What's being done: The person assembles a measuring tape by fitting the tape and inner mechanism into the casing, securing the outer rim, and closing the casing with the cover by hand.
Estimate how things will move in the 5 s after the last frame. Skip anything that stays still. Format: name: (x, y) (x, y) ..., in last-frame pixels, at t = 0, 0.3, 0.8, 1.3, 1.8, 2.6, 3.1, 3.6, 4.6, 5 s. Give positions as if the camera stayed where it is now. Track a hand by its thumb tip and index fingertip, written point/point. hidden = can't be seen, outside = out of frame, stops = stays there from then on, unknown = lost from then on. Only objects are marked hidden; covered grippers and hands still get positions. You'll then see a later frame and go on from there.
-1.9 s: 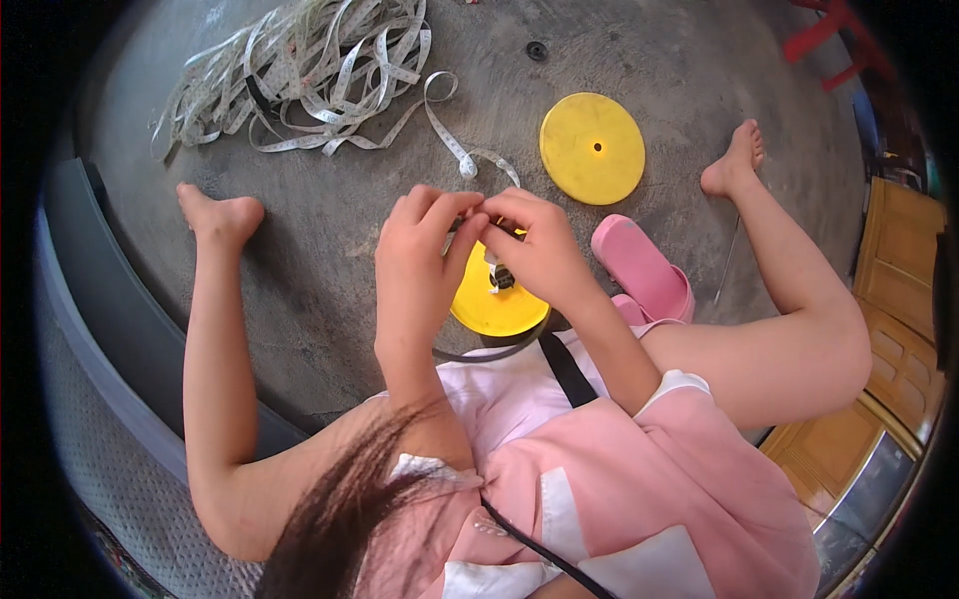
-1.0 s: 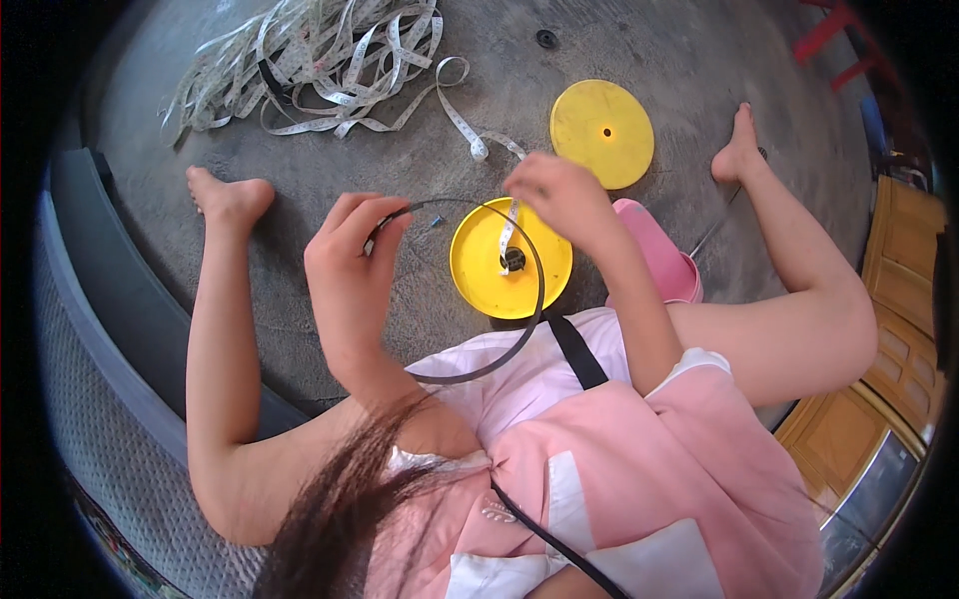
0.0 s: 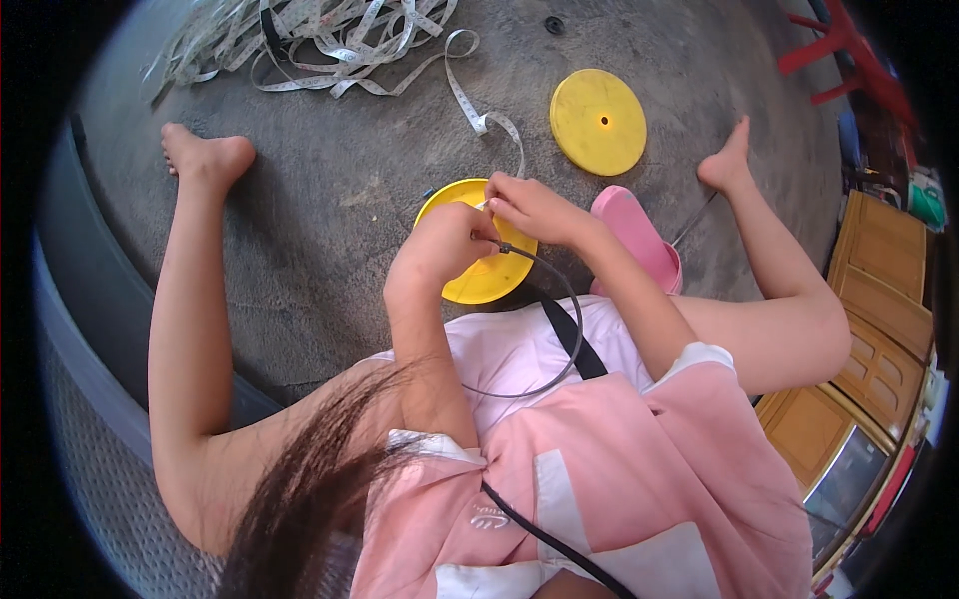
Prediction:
black plastic rim ring: (577, 329) (521, 339) (541, 287) (552, 330) (560, 346) (565, 372) (567, 382) (511, 326) (524, 259) (508, 247)
yellow casing half with large hole: (482, 255) (482, 255) (482, 255) (482, 255) (482, 255) (482, 255) (482, 255) (482, 255) (508, 197) (512, 195)
white measuring tape: (512, 138) (494, 136) (571, 204) (555, 199) (565, 221) (560, 202) (545, 195) (504, 140) (498, 130) (491, 123)
black plastic spool hub: (504, 234) (504, 234) (504, 234) (504, 234) (504, 234) (504, 234) (504, 234) (504, 234) (514, 192) (518, 192)
left hand: (472, 250)/(474, 237) (479, 213)/(478, 193) (502, 253)/(481, 227) (512, 254)/(495, 223) (521, 262)/(492, 225) (511, 226)/(500, 199) (504, 186)/(523, 155) (498, 177)/(501, 163) (440, 199)/(429, 188) (443, 188)/(436, 180)
right hand: (492, 208)/(491, 201) (514, 164)/(494, 140) (566, 219)/(540, 177) (547, 208)/(548, 176) (562, 226)/(575, 211) (556, 210)/(560, 189) (556, 181)/(539, 173) (511, 209)/(519, 176) (523, 154)/(528, 151) (526, 138)/(527, 130)

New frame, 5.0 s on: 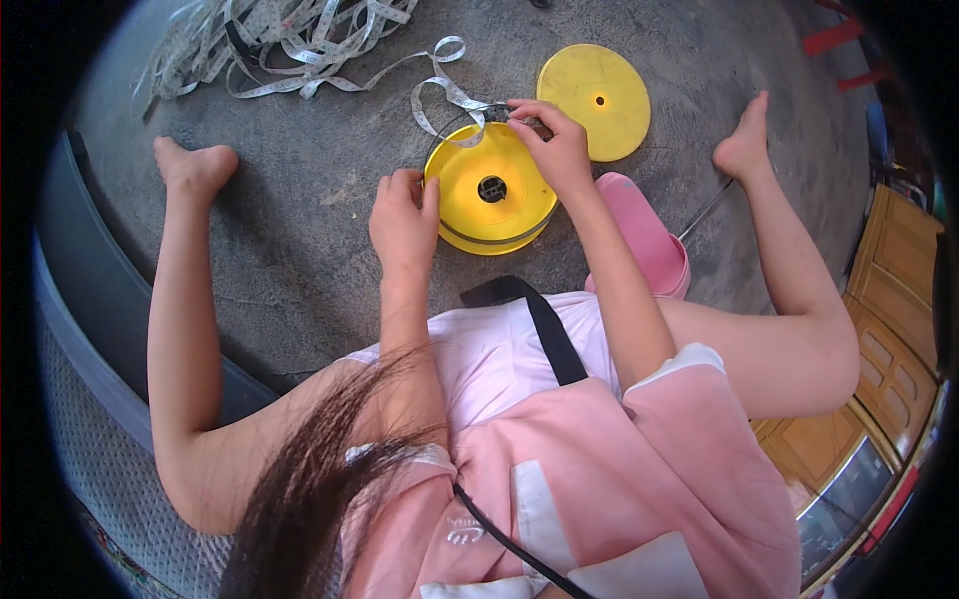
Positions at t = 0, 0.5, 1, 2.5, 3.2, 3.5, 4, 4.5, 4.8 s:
black plastic rim ring: (494, 243) (488, 258) (478, 250) (480, 245) (479, 247) (479, 246) (480, 243) (480, 242) (439, 118)
yellow casing half with large hole: (491, 190) (494, 182) (495, 169) (482, 174) (478, 177) (483, 174) stops
white measuring tape: (470, 111) (484, 92) (484, 99) (474, 87) stops
left hand: (425, 182)/(417, 173) (472, 123)/(464, 107) (441, 87)/(433, 79) (417, 151)/(418, 138) (415, 193)/(402, 177) (414, 200)/(401, 178) (416, 192)/(404, 168) stops
right hand: (512, 124)/(513, 115) (522, 118)/(525, 111) (517, 144)/(519, 137) (505, 127)/(500, 120) (503, 130)/(501, 121) (506, 131)/(505, 122) (510, 125)/(506, 116) (505, 121)/(498, 112) (501, 118)/(493, 109)

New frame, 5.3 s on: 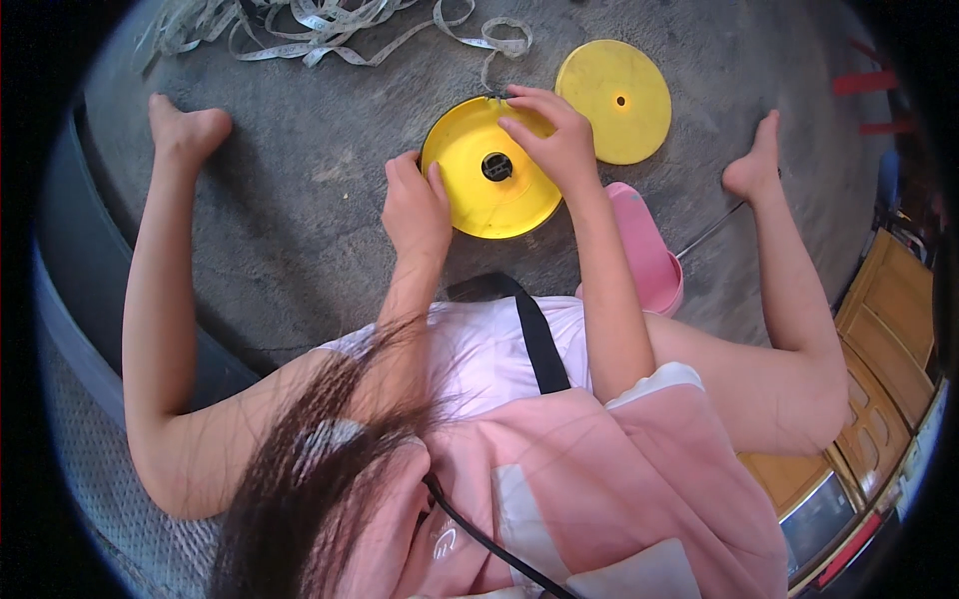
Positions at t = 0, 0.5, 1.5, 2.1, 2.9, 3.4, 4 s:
black plastic rim ring: (447, 112) (458, 109) (539, 446) (522, 512) (526, 506) (568, 489) (543, 494)
yellow casing half with large hole: (493, 168) (494, 164) (501, 420) (541, 459) (544, 451) (542, 447) (527, 443)
white measuring tape: (487, 72) (510, 83) (475, 390) (536, 453) (537, 460) (536, 460) (511, 465)
left hand: (429, 167)/(414, 152) (420, 163)/(409, 149) (207, 76)/(198, 86) (555, 548)/(495, 442) (545, 543)/(528, 452) (536, 542)/(528, 461) (519, 502)/(501, 473)
right hand: (512, 113)/(512, 101) (535, 106)/(532, 98) (550, 519)/(558, 444) (575, 505)/(581, 469) (574, 499)/(571, 469) (565, 498)/(567, 470) (559, 484)/(561, 486)

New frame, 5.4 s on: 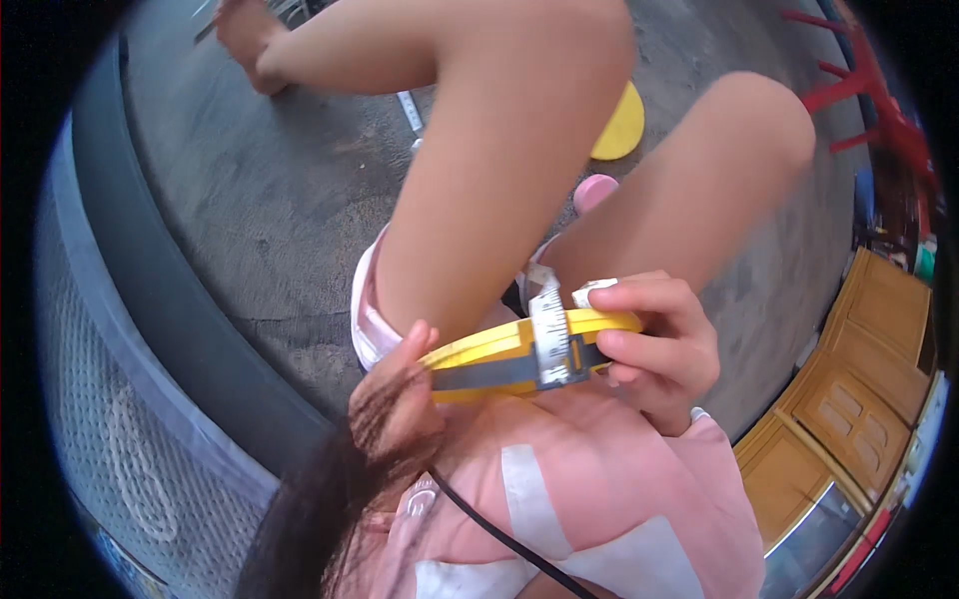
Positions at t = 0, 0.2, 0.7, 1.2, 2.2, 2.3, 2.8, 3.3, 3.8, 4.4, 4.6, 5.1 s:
black plastic rim ring: (502, 371) (484, 343) (487, 421) (486, 443) (523, 453) (528, 460) (546, 397) (522, 450) (530, 455) (530, 447) (534, 440) (526, 403)
yellow casing half with large hole: (521, 344) (504, 347) (499, 377) (506, 413) (516, 411) (525, 418) (539, 366) (533, 413) (541, 417) (538, 415) (538, 408) (536, 375)
white measuring tape: (550, 329) (561, 299) (537, 388) (517, 415) (383, 375) (405, 384) (497, 351) (544, 385) (560, 381) (570, 368) (581, 362) (591, 287)
left hand: (428, 387)/(416, 333) (415, 375)/(417, 338) (504, 466)/(481, 400) (494, 473)/(489, 376) (394, 463)/(412, 394) (393, 470)/(428, 395) (453, 381)/(461, 362) (513, 447)/(506, 382) (516, 514)/(533, 384) (545, 497)/(542, 382) (541, 472)/(528, 389) (475, 375)/(464, 368)
right hand: (591, 369)/(594, 337) (578, 339)/(576, 312) (560, 399)/(561, 381) (555, 438)/(579, 405) (611, 357)/(646, 355) (615, 363)/(647, 366) (618, 395)/(660, 371) (574, 464)/(602, 422) (580, 460)/(613, 418) (582, 451)/(606, 406) (593, 464)/(604, 400) (614, 399)/(631, 373)

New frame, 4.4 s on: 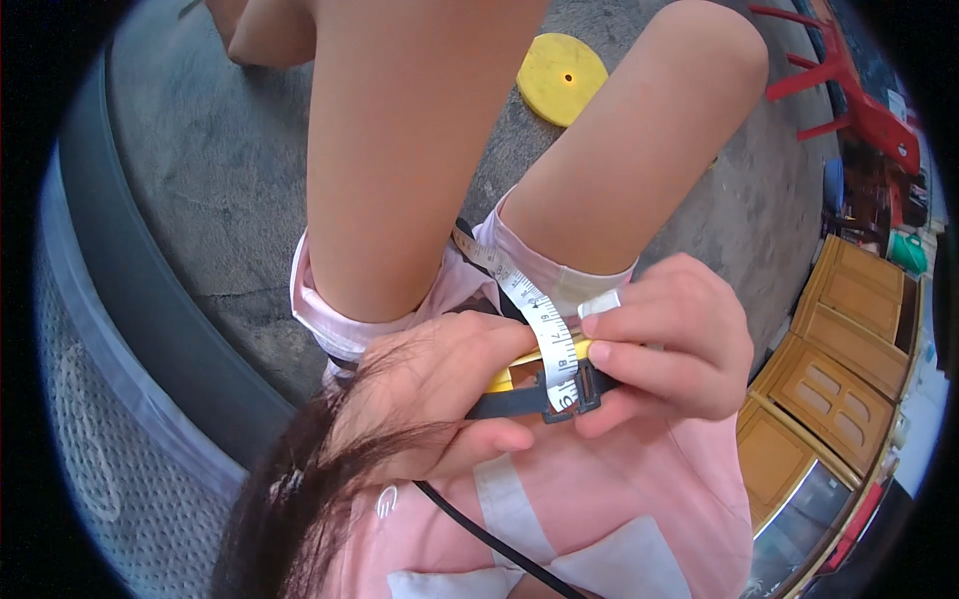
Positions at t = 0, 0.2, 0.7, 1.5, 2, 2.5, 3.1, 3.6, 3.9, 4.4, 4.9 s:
black plastic rim ring: (521, 401) (524, 394) (516, 341) (527, 351) (524, 388) (512, 396) (555, 296) (521, 121) (507, 158) (489, 90) (459, 149)
yellow casing half with large hole: (527, 362) (526, 355) (525, 306) (527, 309) (523, 330) (515, 329) (553, 275) (495, 167) (503, 129) (479, 126) (441, 166)
white measuring tape: (550, 332) (561, 325) (568, 245) (487, 170) (438, 130) stops
left hand: (550, 455)/(527, 329) (536, 433)/(513, 335) (452, 316)/(441, 294) (505, 390)/(490, 347) (541, 419)/(499, 336) (517, 438)/(515, 322) (576, 333)/(508, 263) (464, 107)/(459, 107) (386, 135)/(414, 111) (415, 77)/(419, 88) (384, 135)/(385, 132)
right hand: (581, 406)/(605, 346) (596, 420)/(603, 337) (614, 338)/(634, 298) (576, 363)/(592, 305) (579, 397)/(582, 339) (567, 406)/(562, 344) (571, 345)/(616, 277) (549, 140)/(537, 120) (545, 206)/(551, 126) (531, 106)/(526, 101) (507, 124)/(520, 123)

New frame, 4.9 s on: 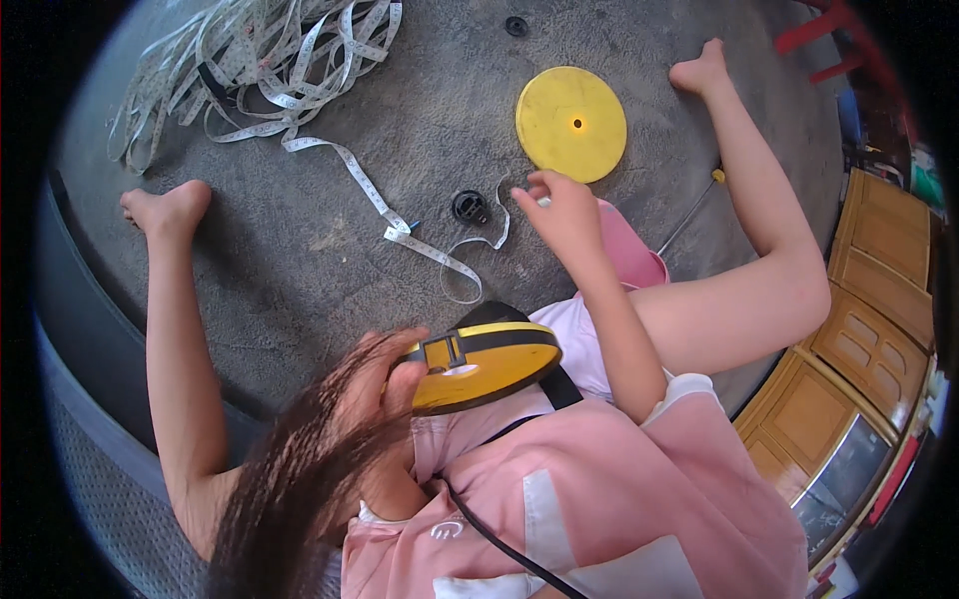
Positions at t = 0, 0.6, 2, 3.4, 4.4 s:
black plastic rim ring: (487, 340) (535, 406) (505, 428) (480, 419) (453, 197)
yellow casing half with large hole: (477, 367) (521, 397) (491, 409) (470, 391) (469, 279)
white measuring tape: (453, 265) (500, 235) (508, 213) (463, 271) (426, 268)
left hand: (415, 356)/(410, 334) (503, 436)/(472, 378) (459, 373)/(454, 353) (434, 332)/(436, 315) (358, 266)/(380, 253)
right hand: (518, 194)/(529, 183) (532, 268)/(516, 263) (696, 54)/(722, 48) (475, 371)/(481, 356) (506, 317)/(507, 310)

